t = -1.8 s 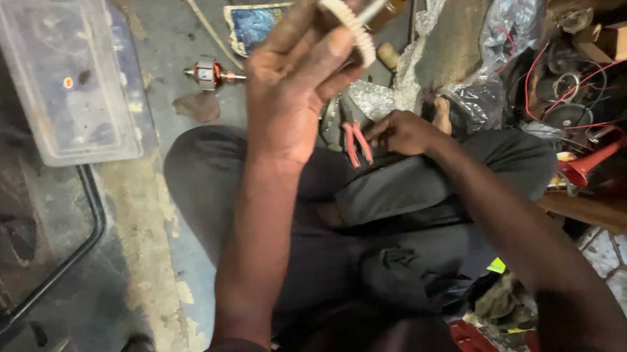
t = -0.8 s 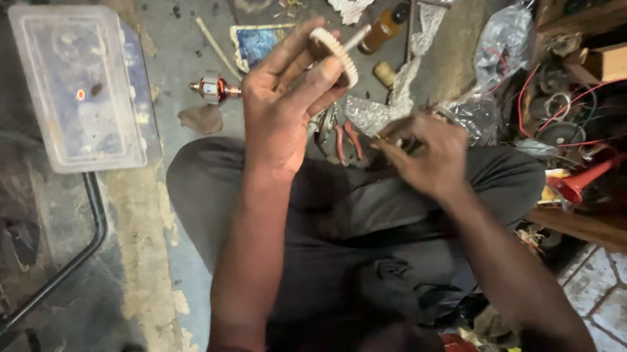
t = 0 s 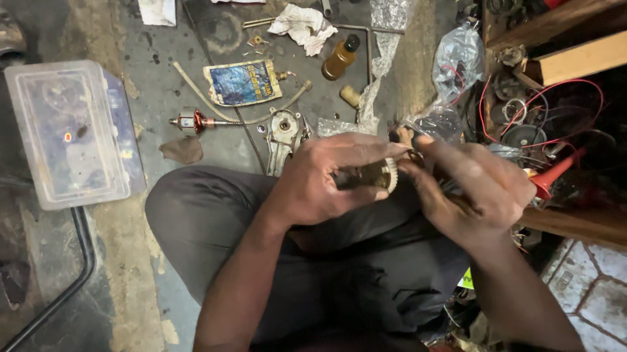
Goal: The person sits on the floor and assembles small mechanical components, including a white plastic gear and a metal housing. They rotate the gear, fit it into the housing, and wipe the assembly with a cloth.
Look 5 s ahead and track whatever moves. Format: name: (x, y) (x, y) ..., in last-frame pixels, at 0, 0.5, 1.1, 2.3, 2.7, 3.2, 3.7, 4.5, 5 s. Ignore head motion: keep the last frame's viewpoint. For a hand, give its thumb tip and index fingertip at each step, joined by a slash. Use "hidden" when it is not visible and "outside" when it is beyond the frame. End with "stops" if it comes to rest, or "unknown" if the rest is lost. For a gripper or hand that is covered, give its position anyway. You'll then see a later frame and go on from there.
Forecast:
white plastic gear with metal shaft: (389, 175) (397, 192) (395, 190) (373, 165) (369, 166) (370, 169) (372, 169) (374, 156) (373, 155)
left hand: (381, 199)/(394, 151) (385, 210)/(400, 159) (385, 209)/(400, 159) (363, 180)/(376, 139) (357, 180)/(372, 137) (360, 185)/(374, 141) (361, 188)/(374, 144) (364, 179)/(375, 138) (360, 175)/(375, 129)
right hand: (410, 159)/(430, 136) (403, 174)/(420, 146) (411, 165)/(430, 128) (415, 165)/(423, 143) (410, 168)/(417, 144) (411, 169)/(418, 147) (410, 163)/(411, 148) (416, 171)/(405, 127) (423, 164)/(410, 109)

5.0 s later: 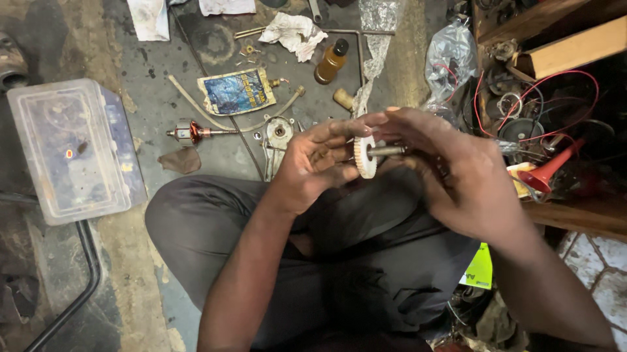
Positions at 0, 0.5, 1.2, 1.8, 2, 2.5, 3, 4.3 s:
white plastic gear with metal shaft: (365, 155) (365, 157) (367, 160) (370, 162) (361, 154) (368, 149) (367, 148) (346, 136)
left hand: (354, 177)/(366, 130) (357, 179)/(368, 134) (365, 181)/(370, 141) (364, 179)/(376, 137) (349, 174)/(362, 132) (347, 164)/(367, 112) (367, 179)/(368, 107) (314, 136)/(355, 139)
right hand: (416, 162)/(398, 108) (419, 162)/(408, 106) (399, 163)/(407, 104) (386, 165)/(404, 110) (424, 207)/(436, 163) (375, 325)/(354, 307) (378, 334)/(351, 321) (375, 165)/(382, 132)

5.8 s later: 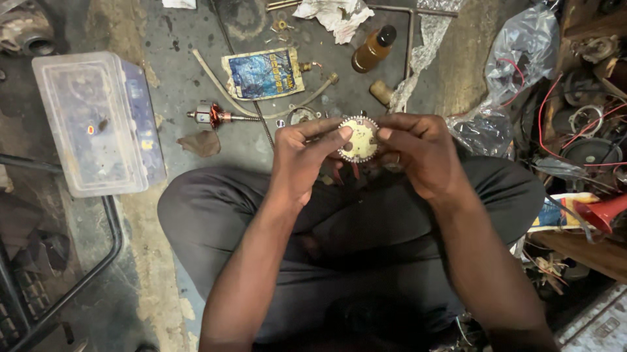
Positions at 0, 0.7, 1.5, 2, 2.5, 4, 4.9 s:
left hand: (347, 133)/(350, 125) (345, 136)/(353, 123) (344, 129)/(350, 120) (360, 151)/(357, 114) (376, 177)/(372, 105) (371, 173)/(368, 109) (373, 184)/(374, 117)
right hand: (385, 130)/(370, 129) (381, 136)/(375, 125) (379, 141)/(370, 122) (380, 145)/(374, 126) (381, 158)/(395, 114) (389, 149)/(380, 140) (412, 147)/(390, 140)

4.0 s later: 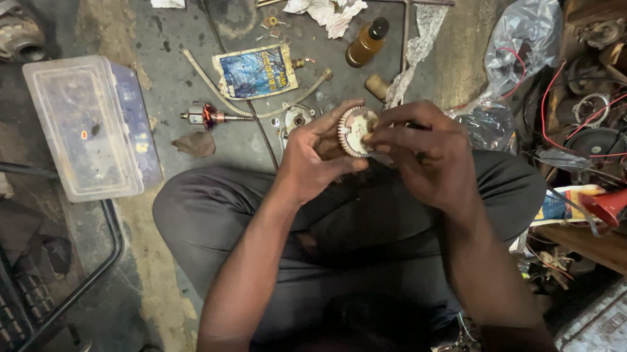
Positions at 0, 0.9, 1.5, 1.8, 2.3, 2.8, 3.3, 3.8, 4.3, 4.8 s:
white plastic gear with metal shaft: (358, 132) (361, 141) (363, 145) (364, 145) (357, 141) (366, 136) (357, 135) (363, 134) (367, 135) (368, 133)
left hand: (365, 169)/(361, 102) (367, 180)/(366, 111) (366, 187)/(370, 113) (365, 185)/(368, 116) (351, 173)/(355, 111) (313, 160)/(315, 85) (326, 158)/(329, 90) (328, 141)/(327, 89) (351, 147)/(332, 92) (349, 149)/(349, 121)
right hand: (381, 144)/(371, 135) (405, 141)/(380, 135) (394, 133)/(386, 118) (372, 151)/(373, 116) (366, 135)/(355, 115) (374, 132)/(362, 110) (366, 131)/(358, 110) (371, 131)/(360, 109) (369, 137)/(353, 120) (374, 139)/(359, 122)

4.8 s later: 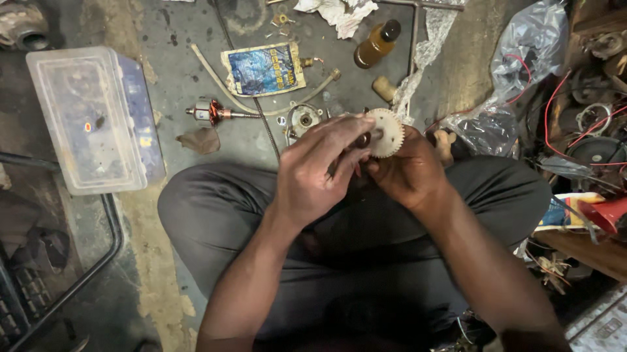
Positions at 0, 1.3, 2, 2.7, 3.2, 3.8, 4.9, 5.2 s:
white plastic gear with metal shaft: (383, 133) (367, 135) (371, 137) (368, 118) (377, 125) stops
dark cloth rag: (380, 319) (380, 319) (380, 319) (380, 319) (380, 319) (371, 253) (389, 274) (397, 258)
left hand: (365, 148)/(368, 120) (346, 138)/(357, 99) (356, 151)/(368, 108) (250, 137)/(297, 76) (193, 145)/(290, 83) (297, 342)/(383, 220) (275, 347)/(344, 216) (265, 280)/(331, 171)
right hand: (386, 140)/(371, 123) (381, 132)/(382, 108) (369, 139)/(357, 133) (371, 128)/(364, 107) (373, 199)/(389, 193) (372, 301)/(390, 281) (416, 251)/(406, 233) (453, 279)/(429, 263)

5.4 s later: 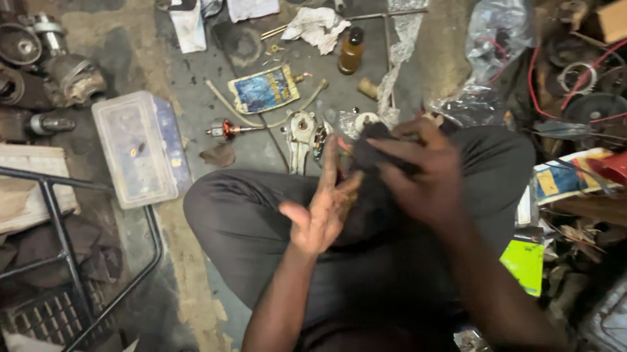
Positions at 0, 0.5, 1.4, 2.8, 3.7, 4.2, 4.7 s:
white plastic gear with metal shaft: (366, 121) (366, 121) (366, 121) (361, 122) (362, 123) (359, 117) (354, 160)
dark cloth rag: (372, 186) (362, 189) (264, 244) (280, 335) (265, 326) (287, 315) (287, 315)
left hand: (275, 211)/(329, 142) (353, 186)/(346, 179) (216, 235)/(257, 232) (349, 324)/(363, 295) (347, 334)/(354, 295) (318, 321)/(313, 260) (318, 171)/(327, 141)
right hand: (387, 169)/(381, 141) (377, 163)/(379, 144) (351, 172)/(345, 166) (366, 138)/(352, 112) (368, 138)/(358, 118) (362, 135)/(357, 106) (360, 185)/(352, 127)

